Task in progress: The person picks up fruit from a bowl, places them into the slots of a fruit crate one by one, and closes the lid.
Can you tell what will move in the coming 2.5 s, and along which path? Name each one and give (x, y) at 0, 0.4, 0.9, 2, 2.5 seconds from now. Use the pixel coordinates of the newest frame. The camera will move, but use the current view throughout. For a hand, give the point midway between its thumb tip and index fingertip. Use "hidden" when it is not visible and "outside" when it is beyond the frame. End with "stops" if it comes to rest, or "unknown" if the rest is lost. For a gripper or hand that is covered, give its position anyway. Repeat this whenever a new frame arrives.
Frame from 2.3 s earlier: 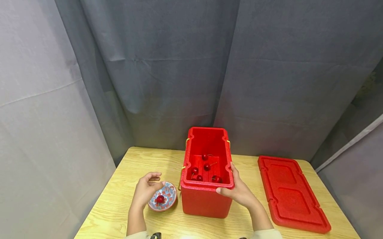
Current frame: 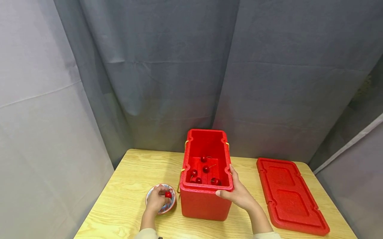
red cherry: (168, 195) (169, 195) (169, 189) (172, 169) (180, 160)
left hand: (176, 193) (176, 193) (176, 187) (180, 167) (188, 158)

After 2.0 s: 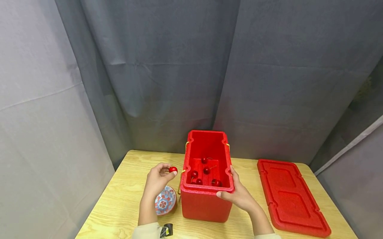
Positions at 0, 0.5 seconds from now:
red cherry: (173, 170) (181, 161)
left hand: (180, 168) (188, 159)

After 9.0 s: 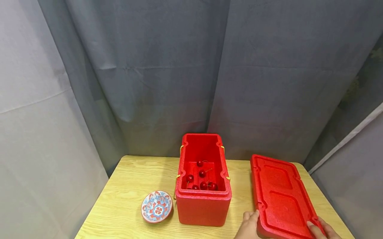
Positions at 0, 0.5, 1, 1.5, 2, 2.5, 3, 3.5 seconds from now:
red foam crate lid: (285, 195) (280, 189) (277, 183) (267, 174) (250, 162) (233, 154) (234, 153) hidden
left hand: (269, 220) (266, 216) (261, 210) (251, 200) (233, 187) (215, 177) (216, 172) unknown

